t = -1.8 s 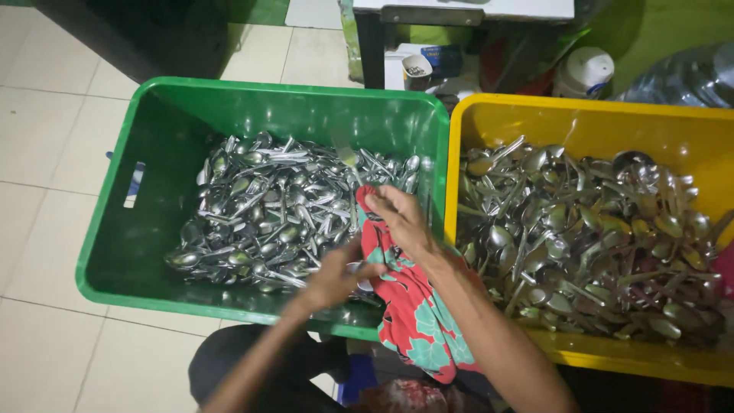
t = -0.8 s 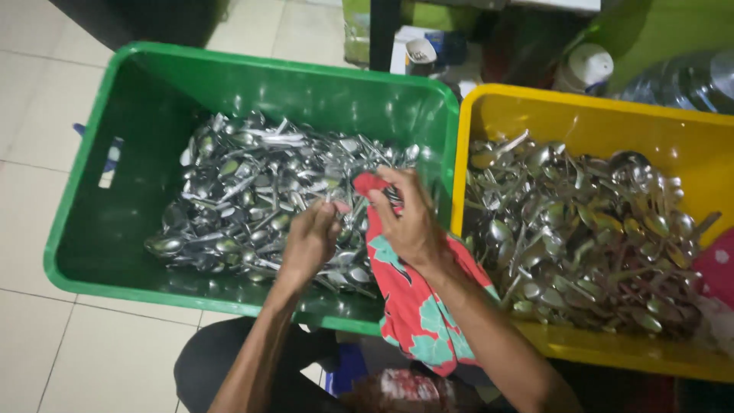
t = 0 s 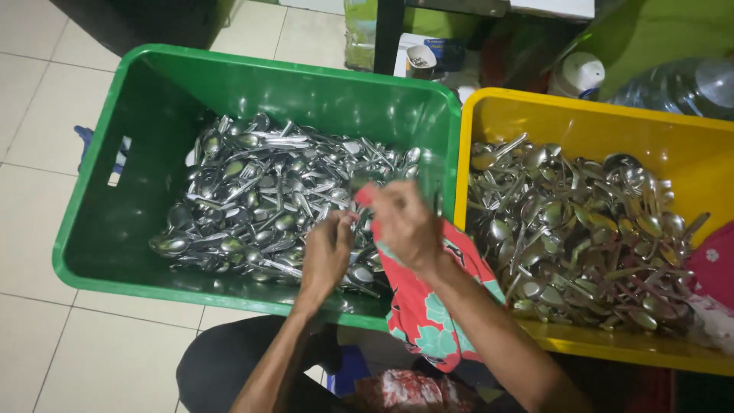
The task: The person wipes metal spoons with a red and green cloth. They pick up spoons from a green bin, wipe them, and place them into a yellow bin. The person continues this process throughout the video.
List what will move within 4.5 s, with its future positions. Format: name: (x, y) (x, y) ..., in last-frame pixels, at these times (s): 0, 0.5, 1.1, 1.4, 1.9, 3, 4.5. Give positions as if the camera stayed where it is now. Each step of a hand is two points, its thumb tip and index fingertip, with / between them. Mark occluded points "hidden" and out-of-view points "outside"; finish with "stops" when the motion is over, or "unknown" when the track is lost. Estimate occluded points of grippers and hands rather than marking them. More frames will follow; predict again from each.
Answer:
red and green floral cloth: (430, 298) (425, 286) (417, 278) (416, 282) (417, 297) (419, 301) (416, 285)
metal fork: (356, 197) (374, 206) (351, 186) (359, 193) (370, 194) (306, 193) (312, 189)
left hand: (345, 222)/(358, 228) (361, 227)/(375, 237) (344, 214)/(359, 204) (353, 215)/(370, 221) (359, 215)/(350, 231) (285, 179)/(309, 172) (310, 200)/(323, 198)
right hand: (375, 196)/(370, 184) (393, 171)/(387, 164) (410, 174)/(405, 174) (404, 172)/(395, 178) (368, 200)/(371, 197) (334, 236)/(339, 216) (369, 187)/(369, 186)

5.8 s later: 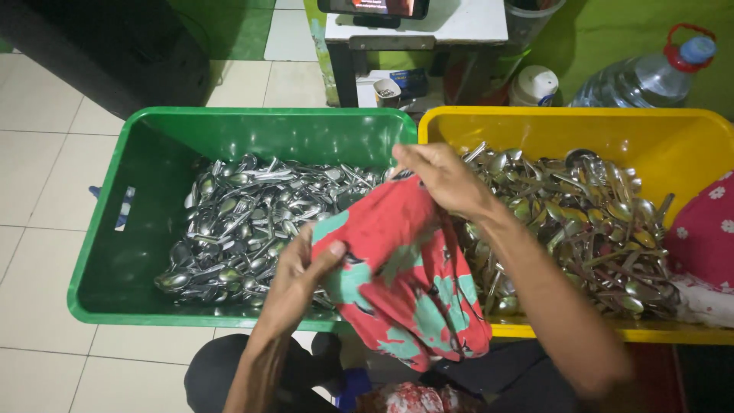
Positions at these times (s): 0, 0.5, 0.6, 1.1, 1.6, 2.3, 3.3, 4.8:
red and green floral cloth: (401, 270) (417, 282) (419, 282) (398, 292) (486, 242) (390, 281) (409, 288) (390, 299)
metal spoon: hidden hidden hidden hidden hidden hidden (323, 195) (276, 234)
left hand: (338, 247)/(338, 228) (386, 271)/(376, 258) (390, 276)/(381, 273) (406, 245)/(415, 238) (481, 356)/(470, 284) (214, 181)/(211, 183) (286, 227)/(289, 228) (273, 227)/(278, 230)
right hand: (397, 152)/(396, 184) (415, 230)/(400, 230) (420, 222)/(409, 218) (441, 302)/(387, 250) (496, 172)/(469, 155) (339, 203)/(338, 215) (315, 215)/(310, 193) (326, 250)/(330, 240)

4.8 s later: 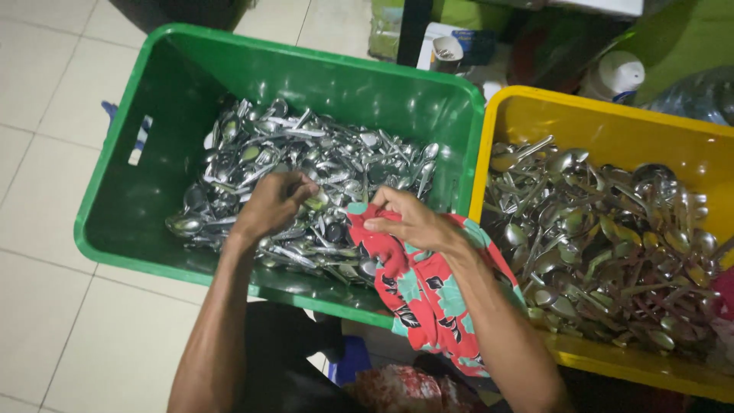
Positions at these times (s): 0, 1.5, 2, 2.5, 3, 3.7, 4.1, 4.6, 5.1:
red and green floral cloth: (430, 293) (441, 284) (451, 292) (453, 283) (456, 278) (451, 271) (448, 281) (444, 279) (444, 286)
metal spoon: (314, 198) (300, 120) (389, 169) (391, 182) (383, 174) (400, 185) (391, 171) (384, 160) (361, 159)
left hand: (312, 191)/(316, 193) (312, 144)/(333, 144) (373, 192)/(387, 208) (385, 198)/(396, 211) (374, 193)/(386, 195) (384, 206)/(387, 205) (386, 195)/(393, 204) (383, 186)/(388, 196) (378, 157)/(372, 162)
right hand: (368, 227)/(373, 216) (377, 203)/(385, 197) (398, 182)/(392, 168) (406, 171)/(412, 162) (432, 163)/(433, 154) (424, 156)/(421, 155) (421, 160)/(427, 171) (406, 173)/(407, 167) (385, 191)/(392, 179)

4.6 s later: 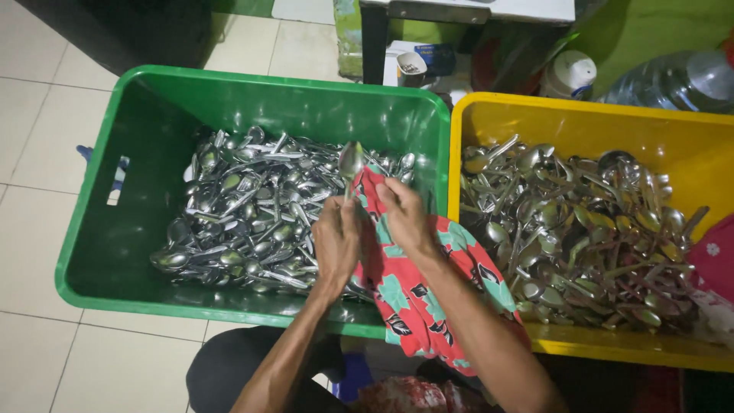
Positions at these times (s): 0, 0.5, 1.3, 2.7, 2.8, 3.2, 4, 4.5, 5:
red and green floral cloth: (422, 287) (424, 293) (430, 300) (416, 292) (423, 288) (437, 296) (421, 287) (416, 287) (415, 304)
metal spoon: (349, 178) (326, 180) hidden hidden hidden hidden hidden hidden hidden
metal spoon: hidden hidden hidden (259, 155) (298, 167) (337, 214) (340, 216) (341, 229) (331, 226)
left hand: (350, 203)/(357, 212) (341, 176)/(338, 181) (450, 169)/(422, 141) (230, 174)/(233, 168) (268, 187)/(267, 182) (330, 228)/(335, 223) (307, 228)/(313, 223) (307, 230)/(318, 221) (317, 227)/(327, 214)
right hand: (373, 188)/(375, 182) (355, 207)/(362, 195) (358, 271)/(366, 267) (352, 206)/(353, 196) (354, 199)/(353, 188) (367, 195)/(372, 198) (387, 190)/(382, 182) (376, 195)/(369, 192) (351, 241)/(353, 242)

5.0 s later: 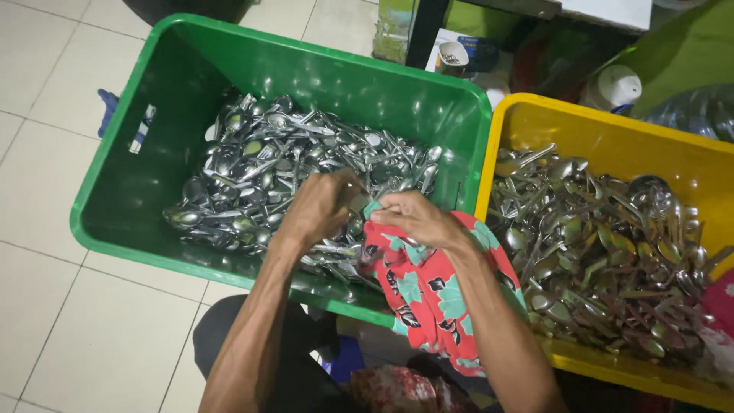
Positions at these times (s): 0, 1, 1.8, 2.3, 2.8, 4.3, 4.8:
red and green floral cloth: (434, 293) (444, 290) (446, 289) (447, 290) (443, 287) (451, 289) (447, 300)
metal spoon: (360, 202) (371, 189) (384, 176) (387, 183) (383, 175) (367, 193) hidden
left hand: (346, 201)/(358, 189) (355, 176)/(364, 172) (372, 189)/(382, 198) (377, 190)/(382, 195) (370, 189)/(378, 197) (354, 172)/(370, 169) (514, 168)/(496, 129)
right hand: (377, 220)/(378, 221) (384, 222)/(401, 233) (401, 186)/(402, 179) (400, 184)/(403, 185) (410, 181)/(409, 177) (378, 221)/(382, 226) (375, 241)/(379, 242)

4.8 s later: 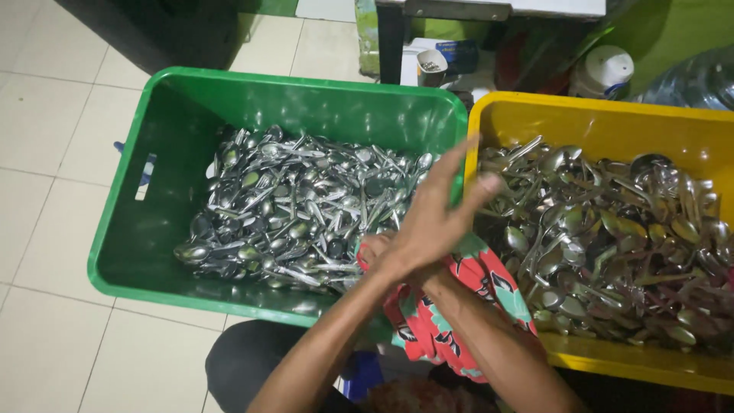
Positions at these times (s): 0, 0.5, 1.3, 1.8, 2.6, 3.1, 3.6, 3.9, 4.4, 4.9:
red and green floral cloth: (447, 307) (449, 301) (442, 299) (426, 291) (402, 299) (436, 279) (442, 291) (447, 288) (440, 299) (438, 294)
metal spoon: hidden hidden hidden (332, 177) (299, 156) (346, 168) (374, 187) (373, 203) (370, 192) (358, 200)
left hand: (474, 173)/(456, 135) (303, 163)/(307, 148) (282, 216)/(274, 216) (357, 212)/(351, 226) (334, 203)/(319, 204) (334, 202)/(355, 211) (362, 218)/(370, 232) (362, 222)/(371, 236) (354, 217)/(367, 226) (353, 223)/(364, 230)
right hand: (368, 256)/(374, 256) (370, 257)/(374, 264) (377, 217)/(384, 213) (399, 209)/(399, 199) (366, 228)/(355, 208) (405, 153)/(411, 155) (381, 186)/(379, 181) (383, 186)/(385, 184) (364, 213)/(360, 210) (379, 193)/(372, 182)

